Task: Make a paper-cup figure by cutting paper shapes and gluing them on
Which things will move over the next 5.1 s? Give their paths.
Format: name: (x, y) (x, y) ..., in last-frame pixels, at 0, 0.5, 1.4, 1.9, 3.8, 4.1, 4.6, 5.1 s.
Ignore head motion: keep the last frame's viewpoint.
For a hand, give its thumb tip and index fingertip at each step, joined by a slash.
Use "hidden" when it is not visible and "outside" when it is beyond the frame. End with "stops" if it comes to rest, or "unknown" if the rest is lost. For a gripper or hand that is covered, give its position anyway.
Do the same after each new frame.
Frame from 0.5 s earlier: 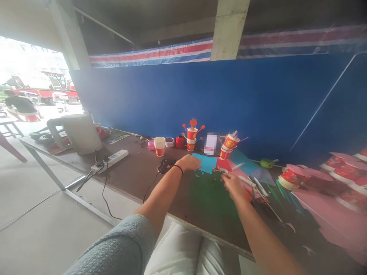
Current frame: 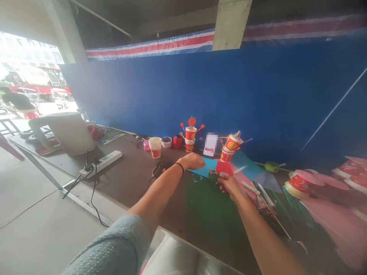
dark hot glue gun: (161, 167) (163, 166) (155, 157) (168, 157) (171, 159) (170, 159) (172, 163) (174, 163)
large thin tape roll: (160, 173) (160, 173) (165, 179) (176, 187) (179, 196) stops
white marker with blue end: hidden hidden hidden (248, 179) (266, 181) (187, 170) (176, 174) (176, 174)
green paper face with orange ears: (216, 176) (209, 185) stops
left hand: (205, 164)/(200, 164) (164, 171)/(153, 173) (150, 164)/(151, 165) (166, 163)/(166, 165) (167, 164)/(166, 166) (167, 165)/(164, 167) (169, 171)/(166, 172) (173, 170)/(166, 171)
right hand: (216, 176)/(216, 176) (209, 174)/(209, 174) (164, 191)/(163, 192) (174, 202)/(174, 201) (262, 189)/(268, 194) (191, 176)/(192, 179) (185, 184)/(188, 190) (248, 205)/(251, 210)

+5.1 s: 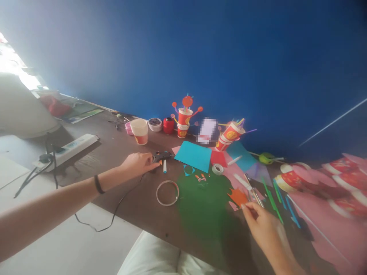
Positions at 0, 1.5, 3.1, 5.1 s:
large thin tape roll: (167, 193) (204, 200) (201, 202) (141, 164)
black-handled scissors: (255, 208) (255, 208) (223, 220) hidden
small white piece of tape: hidden hidden (213, 195) (207, 178)
left hand: (160, 165)/(152, 164) (208, 222)/(211, 185) (209, 223)/(208, 189) (183, 184)/(184, 177)
right hand: (242, 206)/(243, 210) (216, 208)/(214, 213) (242, 236)/(232, 218) (231, 194)/(229, 192)

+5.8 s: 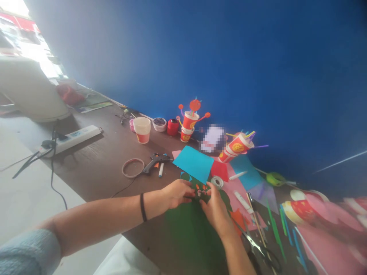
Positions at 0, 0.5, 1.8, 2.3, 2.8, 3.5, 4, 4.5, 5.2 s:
green paper face with orange ears: (201, 192) (208, 187) (208, 188) (199, 188) (193, 193) (194, 206) stops
small white piece of tape: (200, 198) (200, 198) hidden (212, 186) (210, 186) (205, 185) stops
left hand: (197, 193)/(194, 183) (207, 193)/(208, 183) (205, 191)/(207, 182) (199, 190)/(200, 190) (198, 192)/(206, 190) (209, 191)/(205, 188) (204, 192)/(206, 193) stops
right hand: (205, 200)/(207, 183) (216, 192)/(221, 179) (216, 189)/(213, 193) (216, 188)/(214, 192) (214, 189)/(213, 192) (210, 191)/(208, 195) stops

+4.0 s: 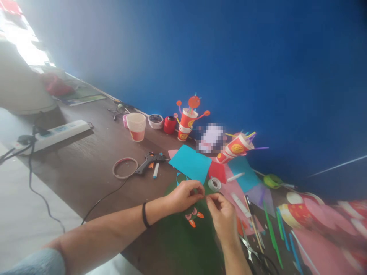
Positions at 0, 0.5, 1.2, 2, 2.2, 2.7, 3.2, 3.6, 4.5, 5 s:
green paper face with orange ears: (193, 215) (193, 215) (193, 215) (193, 215) (193, 215) (193, 215) (193, 215) (193, 215) (187, 191) (212, 187)
small white piece of tape: (205, 195) (205, 194) (204, 194) (203, 194) (204, 194) (204, 194) (203, 196) (204, 197) (181, 204) (212, 192)
left hand: (201, 196)/(203, 198) (200, 198)/(204, 199) (198, 197)/(203, 197) (197, 198)/(202, 199) (197, 198)/(203, 200) (198, 198)/(202, 202) (197, 200)/(201, 203) (198, 198)/(201, 200) (189, 177)/(184, 182) (195, 179)/(192, 181)
right hand: (207, 197)/(206, 200) (207, 196)/(207, 201) (206, 198)/(204, 200) (206, 198)/(205, 201) (206, 198)/(204, 202) (206, 199)/(205, 204) (205, 199)/(203, 203) (207, 197)/(207, 204) (186, 208)/(182, 207) (214, 193)/(211, 193)

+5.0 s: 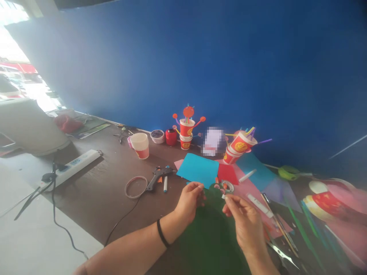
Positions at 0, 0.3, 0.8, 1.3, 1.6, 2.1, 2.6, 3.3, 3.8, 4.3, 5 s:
green paper face with orange ears: (221, 191) (229, 187) (226, 186) (216, 191) (212, 191) (212, 202) (213, 203) (213, 204) (214, 203) (215, 201) (214, 198)
small white piece of tape: (224, 196) (236, 190) (234, 190) (221, 196) (224, 194) (223, 199) (218, 202) hidden hidden hidden hidden
left hand: (205, 185)/(203, 188) (207, 186)/(207, 194) (213, 199)/(211, 199) (213, 190)/(213, 190) (212, 191)/(209, 193) (214, 201)/(215, 192) (218, 207)/(220, 192) (217, 208)/(218, 195) (217, 208)/(217, 195) (215, 204)/(215, 195) (217, 202)/(216, 200)
right hand: (227, 197)/(224, 197) (239, 191)/(236, 192) (237, 191)/(233, 193) (224, 197)/(221, 199) (229, 196)/(226, 194) (227, 202)/(225, 204) (221, 209)/(218, 209) (220, 209)/(217, 207) (219, 208)/(216, 205) (221, 213)/(213, 201) (220, 204)/(220, 204)

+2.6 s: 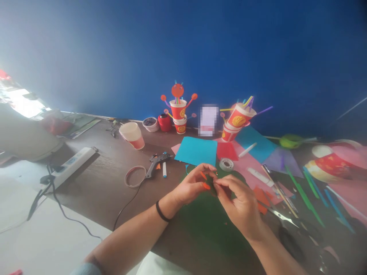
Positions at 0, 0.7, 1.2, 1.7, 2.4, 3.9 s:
green paper face with orange ears: (209, 183) (210, 183) (210, 182) (211, 180) (211, 177) (216, 176)
left hand: (213, 186)/(216, 171) (213, 186)/(215, 174) (213, 186)/(213, 174) (211, 183)/(211, 174) (214, 180)/(213, 178) (216, 177)/(212, 178)
right hand: (218, 187)/(214, 187) (217, 187)/(214, 186) (216, 186)/(212, 184) (218, 190)/(209, 180) (217, 182)/(217, 182) (216, 175)/(215, 179)

